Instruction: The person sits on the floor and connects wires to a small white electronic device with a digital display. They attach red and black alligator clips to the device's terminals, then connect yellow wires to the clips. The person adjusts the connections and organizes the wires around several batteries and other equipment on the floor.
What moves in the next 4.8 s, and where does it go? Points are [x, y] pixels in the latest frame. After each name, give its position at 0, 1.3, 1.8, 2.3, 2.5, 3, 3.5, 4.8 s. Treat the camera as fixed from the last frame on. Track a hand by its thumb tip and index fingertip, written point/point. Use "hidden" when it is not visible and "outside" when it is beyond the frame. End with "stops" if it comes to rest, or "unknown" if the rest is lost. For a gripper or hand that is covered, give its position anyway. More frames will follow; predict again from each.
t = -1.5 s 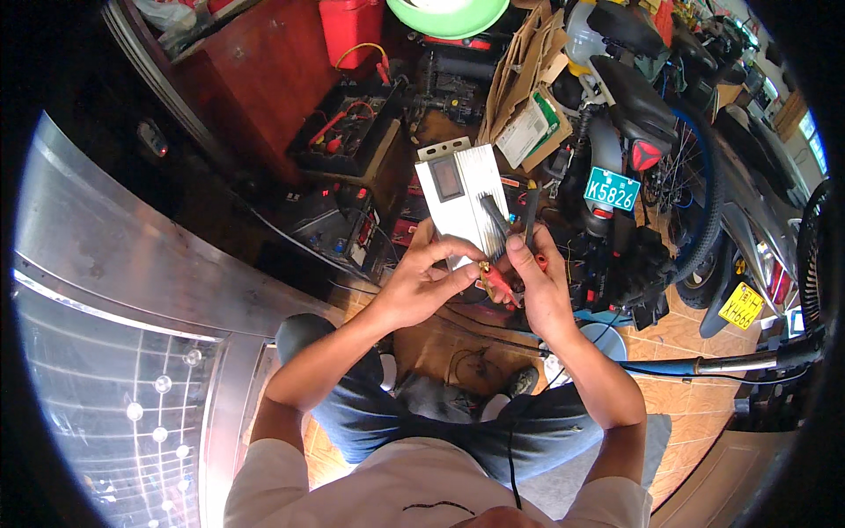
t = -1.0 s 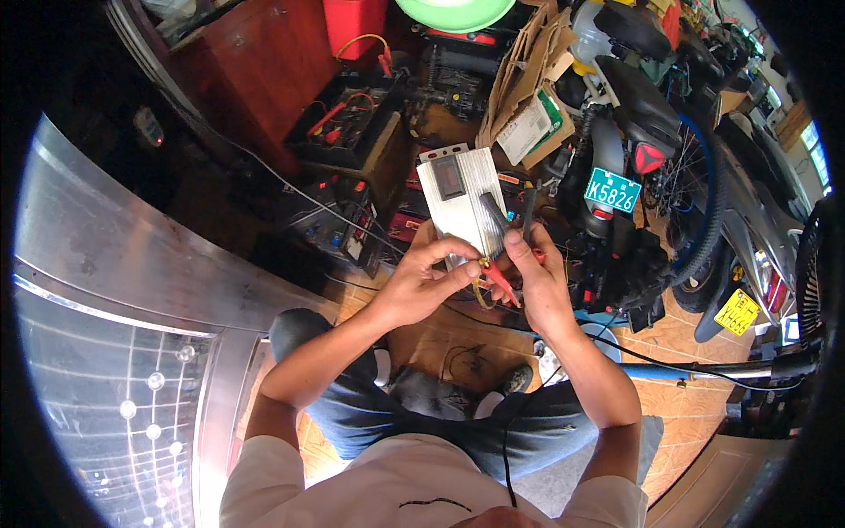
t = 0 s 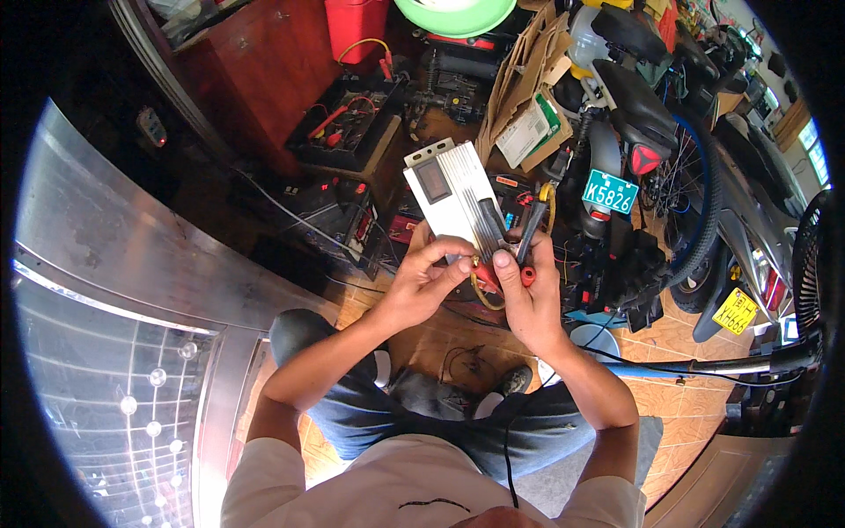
white metal electronic device with display and yellow leads: [456, 202] [430, 206] [346, 292] [417, 369] [437, 359] [464, 378] hidden hidden
red alligator clip: [496, 277] [520, 287] [605, 372] [549, 406] [546, 415] [520, 437] [530, 416] [556, 355]
black alligator clip: [511, 230] [538, 234] [552, 341] [512, 374] [512, 374] [493, 400] [508, 393] [520, 352]
left hand: [468, 266]/[472, 256] [447, 271]/[447, 255] [331, 343]/[325, 300] [422, 379]/[416, 366] [437, 375]/[432, 363] [448, 379]/[451, 375] [470, 376]/[477, 350] [534, 372]/[542, 361]
right hand: [500, 254]/[513, 237] [519, 256]/[531, 242] [564, 359]/[551, 341] [516, 390]/[527, 389] [513, 389]/[530, 387] [505, 419]/[516, 403] [515, 402]/[524, 386] [557, 377]/[553, 376]

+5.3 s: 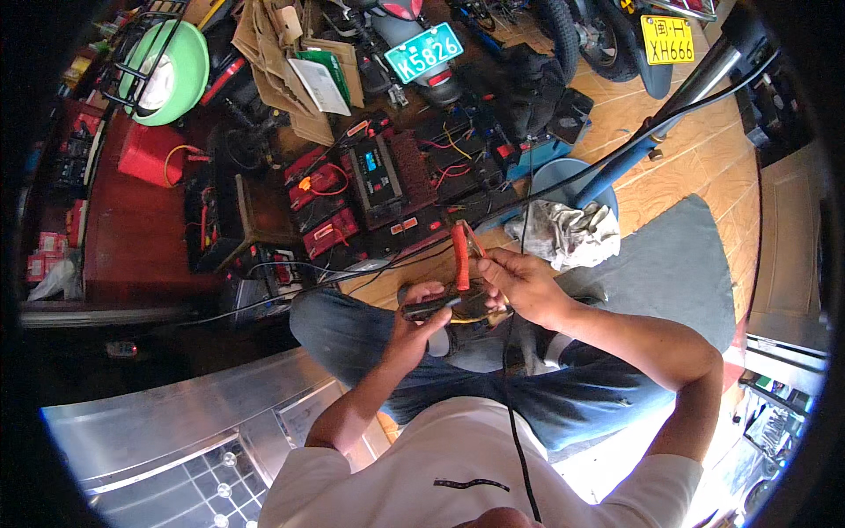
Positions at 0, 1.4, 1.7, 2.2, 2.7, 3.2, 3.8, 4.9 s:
red alligator clip: [465, 253] [446, 267] [437, 268] [446, 273] [422, 286] [439, 286] [445, 271] [459, 277]
left hand: [446, 312]/[436, 283] [449, 285]/[443, 268] [444, 285]/[432, 277] [437, 279]/[436, 269] [407, 280]/[415, 276] [429, 254]/[437, 264] [430, 240]/[446, 249] [434, 244]/[451, 247]
right hand: [483, 263]/[476, 273] [464, 284]/[459, 266] [457, 277]/[448, 247] [466, 257]/[456, 251] [453, 292]/[447, 284] [446, 262]/[448, 298] [453, 253]/[456, 265] [459, 289]/[460, 272]

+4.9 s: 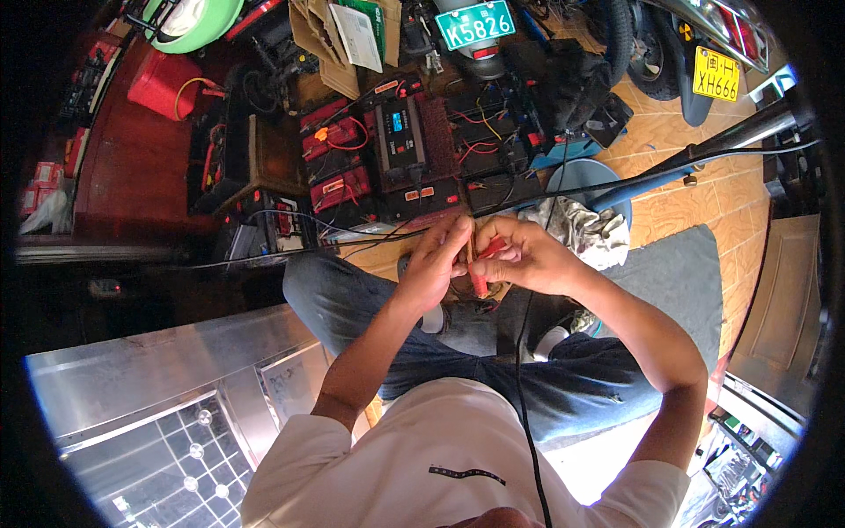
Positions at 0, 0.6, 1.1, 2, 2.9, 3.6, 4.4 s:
red alligator clip: [479, 257] [471, 261] [468, 237] [478, 285] [479, 280] [477, 288] [477, 289]
left hand: [459, 219]/[475, 225] [467, 223]/[472, 226] [443, 202]/[453, 221] [479, 300]/[478, 280] [480, 282]/[478, 271] [475, 291]/[470, 275] [480, 297]/[478, 284]
right hand: [479, 271]/[482, 253] [486, 269]/[477, 253] [485, 255]/[490, 220] [472, 313]/[477, 307] [483, 287]/[492, 281] [479, 302]/[485, 301] [480, 305]/[480, 296]

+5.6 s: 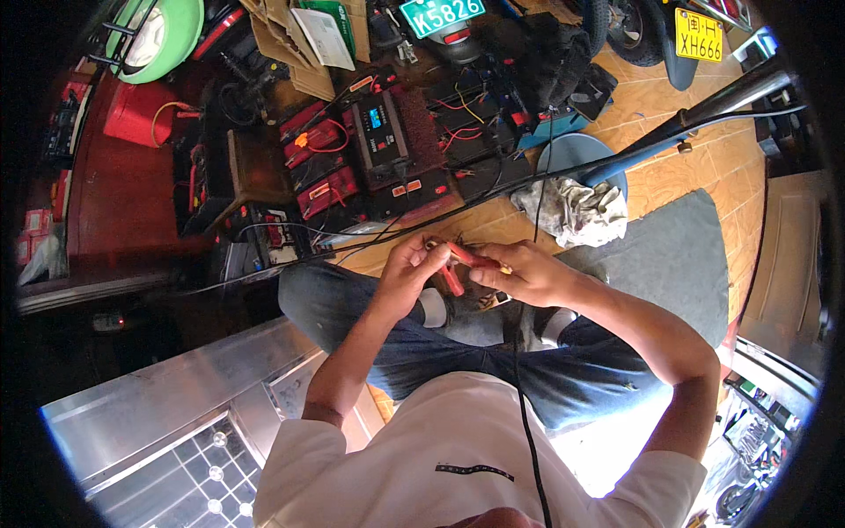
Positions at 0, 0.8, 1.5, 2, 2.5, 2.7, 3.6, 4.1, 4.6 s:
red alligator clip: [452, 261] [453, 250] [445, 252] [443, 250] [445, 251] [449, 247] [422, 264] [431, 240] [446, 237]
left hand: [444, 247]/[449, 248] [442, 238]/[446, 250] [438, 241]/[442, 252] [435, 241]/[440, 252] [436, 239]/[443, 246] [434, 233]/[444, 238] [381, 253]/[411, 250] [400, 223]/[423, 204] [401, 230]/[420, 217]
right hand: [476, 279]/[478, 268] [465, 279]/[472, 275] [467, 280]/[473, 270] [468, 280]/[473, 270] [470, 280]/[472, 270] [471, 278]/[474, 268] [473, 303]/[466, 286] [490, 264]/[484, 271] [504, 258]/[491, 267]

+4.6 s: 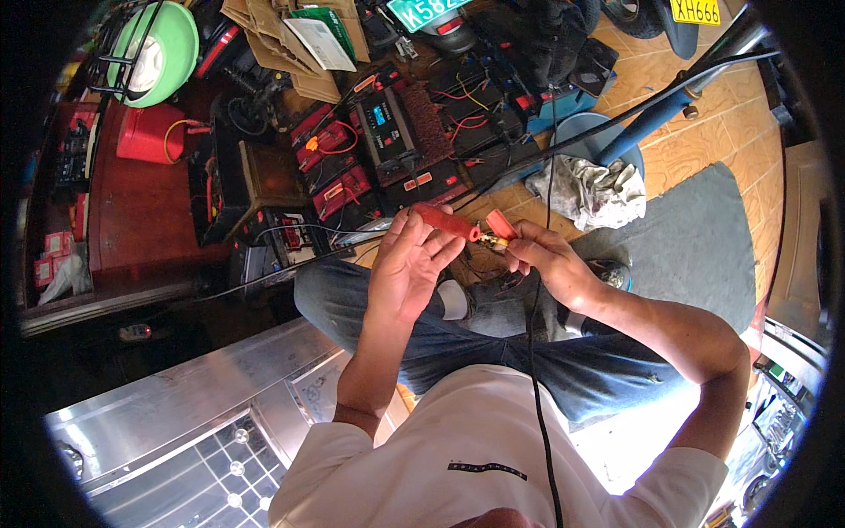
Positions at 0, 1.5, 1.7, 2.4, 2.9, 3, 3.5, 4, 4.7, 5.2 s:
red alligator clip: [452, 226] [452, 236] [455, 236] [445, 216] [446, 200] [446, 198] [455, 192] [459, 185] stops
left hand: [406, 221]/[423, 208] [415, 219]/[445, 196] [426, 224]/[446, 201] [416, 212]/[412, 180] [418, 197]/[414, 160] [419, 195]/[416, 158] [424, 186]/[432, 151] [425, 189]/[427, 150] [436, 189]/[433, 147] [429, 192]/[422, 144]
right hand: [513, 243]/[500, 254] [498, 281]/[493, 263] [498, 280]/[492, 261] [515, 242]/[516, 200] [514, 235]/[505, 233] [512, 237]/[501, 234] [511, 234]/[495, 236] stops

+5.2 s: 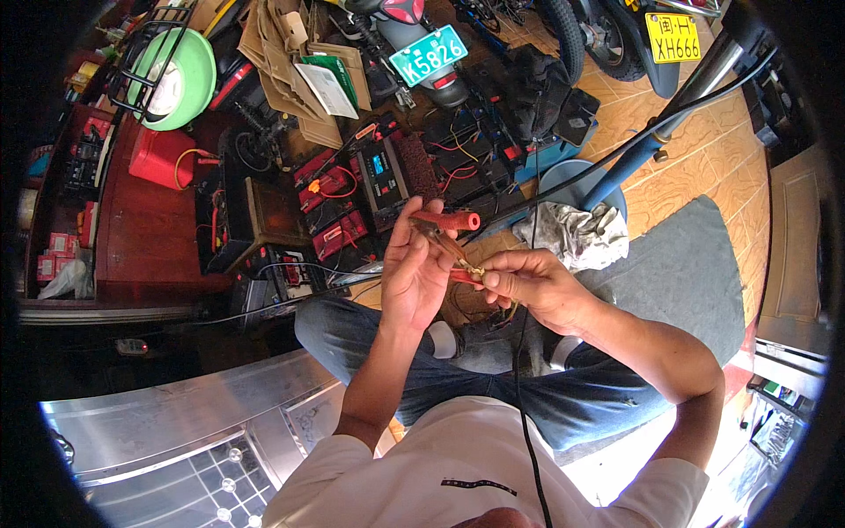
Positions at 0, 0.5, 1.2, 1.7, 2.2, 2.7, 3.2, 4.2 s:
red alligator clip: [444, 234] [446, 235] [440, 242] [445, 238] [455, 250] [459, 251] [471, 236] [510, 254]
left hand: [419, 241]/[415, 197] [418, 240]/[418, 213] [411, 240]/[411, 215] [434, 244]/[426, 213] [438, 247]/[442, 225] [434, 247]/[456, 235] [489, 296]/[488, 268] [474, 304]/[477, 282]
right hand: [490, 278]/[477, 281] [490, 276]/[473, 281] [492, 274]/[474, 283] [494, 272]/[476, 280] [490, 279]/[474, 281] [489, 279]/[472, 280] [492, 275]/[480, 269] [501, 258]/[512, 256]

